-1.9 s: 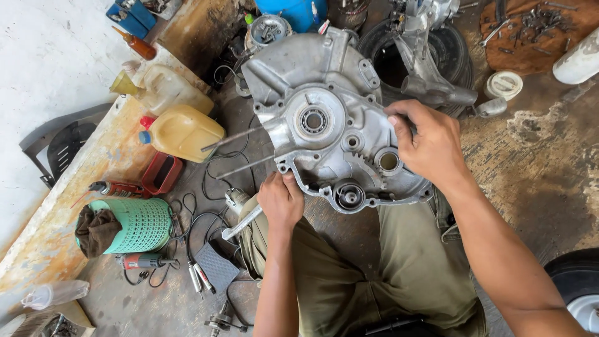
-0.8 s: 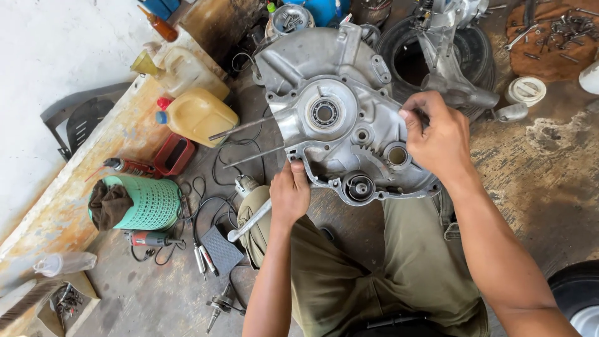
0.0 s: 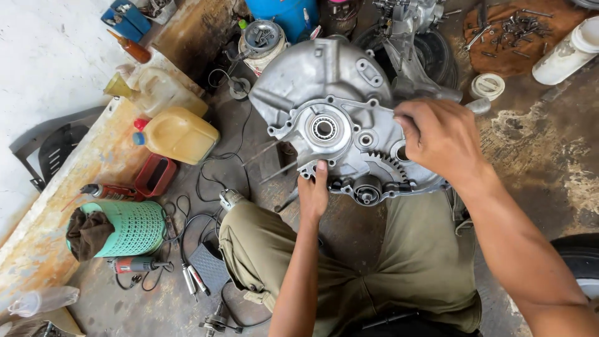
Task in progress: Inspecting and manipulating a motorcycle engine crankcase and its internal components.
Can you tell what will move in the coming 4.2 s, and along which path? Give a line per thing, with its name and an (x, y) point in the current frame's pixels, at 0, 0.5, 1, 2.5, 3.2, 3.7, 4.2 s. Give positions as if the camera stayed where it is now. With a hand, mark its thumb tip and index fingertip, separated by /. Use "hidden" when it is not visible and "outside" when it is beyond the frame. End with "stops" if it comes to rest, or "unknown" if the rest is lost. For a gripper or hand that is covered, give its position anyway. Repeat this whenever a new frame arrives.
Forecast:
silver engine crankcase half with kickstart lever: (337, 127) (328, 135) (327, 128) (315, 112) (322, 111) stops
small black rubber stopper: (391, 187) (386, 191) (390, 184) (383, 170) (390, 166) stops
left hand: (325, 160)/(327, 163) (307, 164)/(319, 165) (304, 170)/(318, 187) (289, 142)/(284, 155) (295, 142)/(290, 153) (297, 142)/(292, 153) (296, 138)/(292, 148)
right hand: (400, 110)/(400, 109) (393, 125)/(393, 120) (402, 125)/(404, 119) (382, 174)/(385, 158) (386, 174)/(392, 157) (390, 167)/(397, 168) (391, 161)/(396, 162)

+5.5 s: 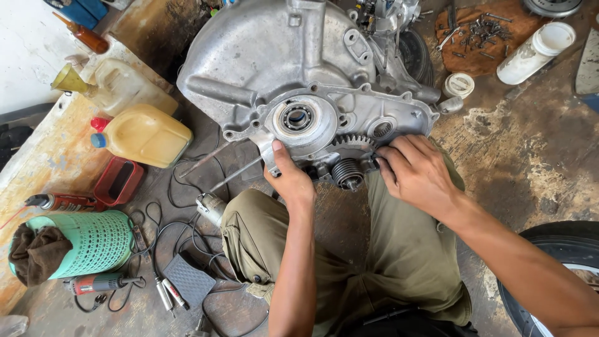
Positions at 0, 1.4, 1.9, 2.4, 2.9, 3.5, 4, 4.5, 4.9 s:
silver engine crankcase half with kickstart lever: (304, 103) (304, 110) (325, 92) (376, 71) (440, 76) (427, 71) (391, 71) (361, 107) (341, 106)
small black rubber stopper: (376, 161) (414, 160) (419, 160) (474, 147) (519, 179) (517, 169) outside (476, 150) (470, 154)
left hand: (278, 131)/(293, 142) (272, 140)/(282, 147) (287, 116)/(278, 139) (320, 84)/(310, 106) (380, 77)/(346, 99) (349, 96)/(343, 98) (340, 106)/(306, 113) (334, 127)/(298, 143) (309, 136)/(304, 137)
right hand: (376, 156)/(380, 154) (419, 166)/(419, 153) (430, 166)/(430, 157) (485, 153)/(486, 142) (531, 187)/(532, 182) (518, 184)/(533, 173) outside (470, 156)/(476, 153) (444, 157)/(452, 162)

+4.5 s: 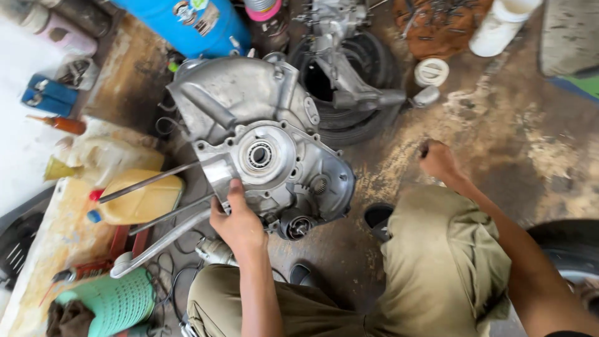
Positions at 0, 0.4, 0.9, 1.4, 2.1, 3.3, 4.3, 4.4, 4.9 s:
silver engine crankcase half with kickstart lever: (268, 148) (247, 152) (236, 150) (230, 154) (245, 151) (255, 166) (248, 178) (246, 182) (243, 184)
small black rubber stopper: (423, 150) (402, 160) (367, 178) stops
left hand: (237, 176)/(218, 193) (217, 190)/(221, 187) (195, 196)/(190, 202) (186, 197)/(198, 183) (171, 224)/(188, 224) (218, 208)/(219, 199) (233, 235)/(237, 220) (218, 216)/(224, 199) (198, 222)/(210, 198)
right hand: (417, 157)/(422, 153) (392, 163)/(402, 167) (322, 132)/(313, 101) (292, 188)/(301, 141) (314, 183)/(298, 151) (308, 200)/(290, 168) (297, 223)/(283, 185) (298, 225)/(283, 187) (309, 220)/(292, 177)

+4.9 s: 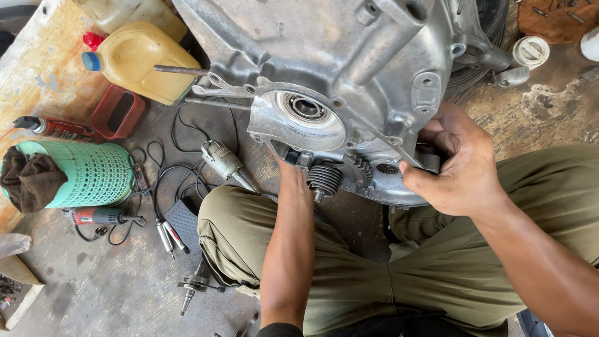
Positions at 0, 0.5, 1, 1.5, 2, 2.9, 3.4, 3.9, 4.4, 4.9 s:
silver engine crankcase half with kickstart lever: (328, 97) (360, 60) (356, 40) (337, 42) (295, 38) (316, 33) (331, 31) (331, 34) (324, 35) (329, 37)
left hand: (254, 127)/(267, 103) (271, 128)/(309, 108) (286, 152)/(314, 115) (254, 131)/(279, 98) (248, 141)/(263, 115) (260, 138)/(265, 103) (290, 150)/(249, 92) (285, 147)/(255, 101) stops
right hand: (408, 170)/(412, 110) (413, 127)/(425, 86) (395, 112)/(397, 81) (372, 121)/(378, 98) (359, 163)/(342, 119) (345, 171)/(331, 131) (353, 167)/(343, 149) (355, 170)/(357, 149) (360, 170)/(347, 133) (401, 127)/(374, 101)

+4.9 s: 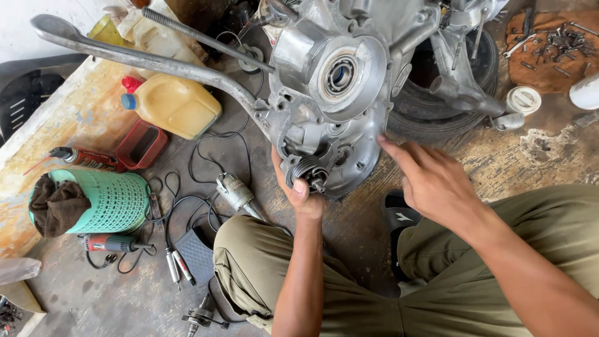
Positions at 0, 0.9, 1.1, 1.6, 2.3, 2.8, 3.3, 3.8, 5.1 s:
silver engine crankcase half with kickstart lever: (346, 86) (341, 83) (337, 85) (350, 90) (354, 98) (349, 97) (353, 98) (358, 100) (372, 97)
left hand: (302, 181)/(274, 132) (272, 155)/(292, 128) (272, 161)/(297, 142) (284, 168)/(306, 147) (276, 165)/(299, 145) (274, 165)/(301, 146) (276, 164)/(304, 145) (279, 164)/(306, 147) (296, 167)/(319, 150)
right hand: (409, 166)/(384, 141) (387, 198)/(381, 192) (383, 171)/(408, 178) (412, 152)/(424, 164) (404, 190)/(425, 189) (402, 191)/(410, 170) (431, 152)/(437, 122) (417, 144)/(416, 144) (410, 154)/(405, 142)

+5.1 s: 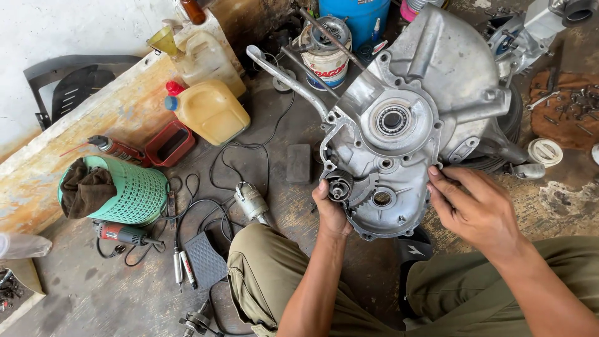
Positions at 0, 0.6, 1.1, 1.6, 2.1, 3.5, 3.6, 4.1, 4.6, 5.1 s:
silver engine crankcase half with kickstart lever: (401, 128) (409, 137) (417, 143) (435, 156) (438, 160) (453, 166) stops
left hand: (319, 183)/(343, 170) (329, 186)/(348, 165) (332, 188)/(349, 166) (350, 200)/(349, 171) (359, 210)/(365, 171) (369, 211)/(376, 176) (369, 210)/(377, 176) (368, 207)/(377, 176) (366, 204)/(373, 176) (368, 201)/(372, 176)
right hand: (435, 183)/(432, 171) (463, 172)/(466, 149) (457, 171)/(464, 146) (402, 193)/(395, 163) (400, 185)/(398, 151) (386, 189)/(376, 163) (387, 191)/(376, 164) (390, 192)/(380, 163) (394, 184)/(379, 162) (393, 181)/(376, 160)

